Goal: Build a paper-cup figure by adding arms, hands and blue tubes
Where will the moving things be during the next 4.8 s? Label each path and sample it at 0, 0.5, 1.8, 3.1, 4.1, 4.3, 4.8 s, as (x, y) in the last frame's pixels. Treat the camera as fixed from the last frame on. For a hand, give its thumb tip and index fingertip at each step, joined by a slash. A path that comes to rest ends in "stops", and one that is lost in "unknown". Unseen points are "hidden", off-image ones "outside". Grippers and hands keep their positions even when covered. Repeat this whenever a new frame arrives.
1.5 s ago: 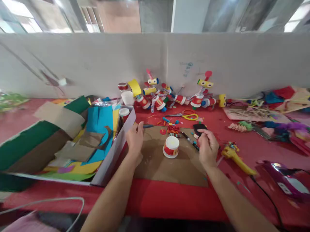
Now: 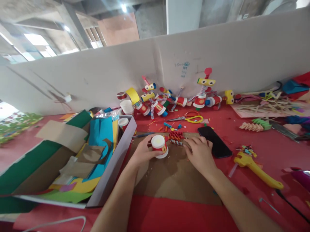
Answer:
red and white paper cup: (159, 146) (157, 146) (162, 156) stops
red folded paper spring: (176, 137) (176, 137) (176, 137) (176, 137) (165, 144) (162, 145) (158, 148)
left hand: (163, 152)/(159, 137) (161, 152)/(157, 131) (146, 135)/(147, 137) (149, 137)/(151, 137) (163, 152)/(160, 136) (162, 153)/(158, 145) (161, 157)/(157, 146)
right hand: (185, 145)/(183, 141) (185, 146)/(183, 147) (187, 145)/(185, 146) (184, 138)/(182, 138) (172, 149)/(173, 149) (169, 150)/(169, 150) (165, 155)/(168, 148)

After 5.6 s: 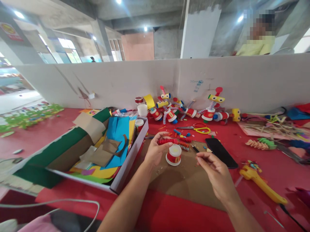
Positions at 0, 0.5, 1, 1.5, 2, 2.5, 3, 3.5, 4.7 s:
red and white paper cup: (174, 155) (174, 155) (174, 155) (174, 155) (174, 155) (174, 154) (182, 158) stops
red folded paper spring: (167, 141) (168, 140) (177, 148) (176, 143) (175, 145) (167, 140) (169, 142) (168, 138) (195, 180)
yellow hot glue gun: (258, 181) (258, 181) (258, 181) (258, 181) (258, 181) (258, 181) (258, 181) (253, 173) (270, 217)
left hand: (173, 143)/(168, 134) (174, 144)/(171, 141) (172, 148)/(179, 144) (178, 151)/(169, 128) (179, 150)/(179, 143) (173, 143)/(171, 139) (176, 144)/(174, 140) (174, 140)/(170, 136) (203, 187)/(199, 178)
right hand: (197, 157)/(197, 155) (188, 156)/(187, 155) (178, 153)/(180, 148) (182, 150)/(183, 145) (181, 148)/(181, 143) (176, 152)/(182, 138) (181, 159)/(182, 144) (250, 174)/(251, 164) (266, 227)/(247, 223)

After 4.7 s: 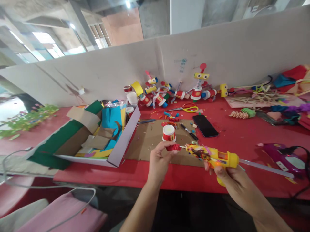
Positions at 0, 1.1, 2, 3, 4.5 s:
red folded paper spring: (173, 148) (172, 146) (153, 130) stops
yellow hot glue gun: (217, 158) (220, 157) (234, 141) stops
left hand: (177, 150)/(175, 145) (175, 149)/(173, 143) (157, 131)/(158, 128) (160, 132)/(162, 130) (157, 133)/(155, 122)
right hand: (214, 165)/(206, 167) (215, 163)/(213, 170) (167, 137)/(169, 123) (166, 136)/(169, 125) (166, 136)/(170, 122)

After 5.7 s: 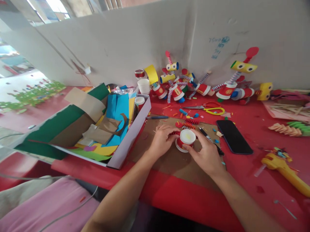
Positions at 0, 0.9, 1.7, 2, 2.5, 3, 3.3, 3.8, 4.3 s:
red folded paper spring: (175, 133) (166, 134) (168, 132) (172, 130) stops
red folded paper spring: (192, 121) (192, 121) (192, 121) (192, 121) (192, 121) (192, 121) (192, 121) (191, 117) (197, 129)
small red paper circle: (179, 124) (179, 124) (179, 124) (179, 124) (179, 124) (179, 124) (179, 124) (179, 124) (186, 125)
left hand: (177, 135)/(181, 133) (166, 135)/(165, 130) (169, 142)/(166, 117) (148, 115)/(154, 115) (151, 119)/(150, 118) (143, 115)/(143, 119) (146, 108)/(144, 108) (158, 113)/(159, 112) (195, 131)/(201, 123)
right hand: (184, 144)/(189, 130) (183, 144)/(189, 129) (183, 143)/(188, 127) (196, 137)/(200, 123) (216, 132)/(210, 129) (221, 129)/(215, 126) (202, 125)/(199, 122) (195, 115)/(191, 115) (204, 131)/(199, 126)

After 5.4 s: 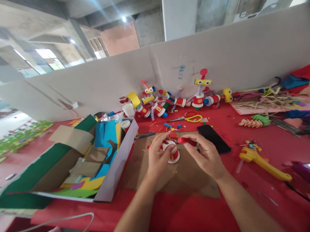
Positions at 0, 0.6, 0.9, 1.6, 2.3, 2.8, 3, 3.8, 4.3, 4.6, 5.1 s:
red folded paper spring: (176, 140) (170, 135) (172, 134) (134, 125) (177, 140) (181, 141) (183, 139) (183, 143) (184, 141) (176, 136) (144, 124)
yellow hot glue gun: (261, 162) (261, 162) (261, 162) (261, 162) (261, 162) (261, 162) (261, 162) (261, 162) (261, 162) (261, 162) (256, 158)
small red paper circle: (186, 141) (184, 150) hidden hidden hidden hidden hidden hidden hidden hidden hidden
left hand: (174, 144)/(172, 132) (164, 138)/(163, 133) (165, 139)/(165, 134) (132, 131)/(130, 130) (168, 143)/(170, 138) (173, 144)/(176, 139) (172, 144)/(175, 140) (173, 144)/(177, 141) (171, 143)/(176, 140) (166, 140)/(167, 134) (144, 133)/(139, 130)
right hand: (185, 144)/(181, 139) (200, 132)/(196, 132) (187, 141)/(187, 127) (206, 125)/(204, 132) (189, 142)/(182, 129) (190, 137)/(187, 136) (193, 134)/(192, 136) (189, 139)/(190, 142) (192, 134)/(193, 139) (204, 129)/(205, 139) (264, 168)/(260, 162)

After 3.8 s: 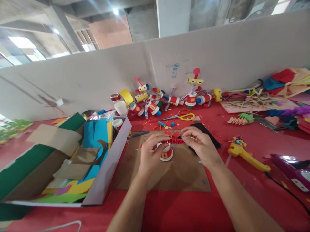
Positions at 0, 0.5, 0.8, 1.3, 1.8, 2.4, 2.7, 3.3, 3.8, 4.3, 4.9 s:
red folded paper spring: (176, 140) (177, 139) (169, 134) (137, 122) (166, 132) (169, 134) (169, 135) (169, 135) (169, 134) (175, 136) (181, 139)
yellow hot glue gun: (245, 155) (245, 155) (245, 155) (242, 153) (244, 150) (199, 155) (198, 153) (199, 152) (205, 151) (240, 149) (240, 149)
left hand: (167, 143)/(171, 139) (165, 142)/(169, 138) (160, 138)/(160, 133) (137, 131)/(132, 128) (162, 139)/(161, 135) (163, 141)/(165, 137) (163, 141)/(164, 138) (163, 141)/(164, 138) (163, 141)/(164, 137) (164, 141)/(167, 138) (168, 149)/(167, 135)
right hand: (182, 137)/(183, 139) (185, 132)/(186, 137) (197, 126)/(197, 137) (249, 162)/(245, 157) (237, 159)/(239, 160) (198, 155)/(192, 168) (196, 155)/(194, 166) (196, 154)/(196, 165) (203, 156)/(202, 165) (216, 142)/(211, 133) (177, 140)/(174, 138)

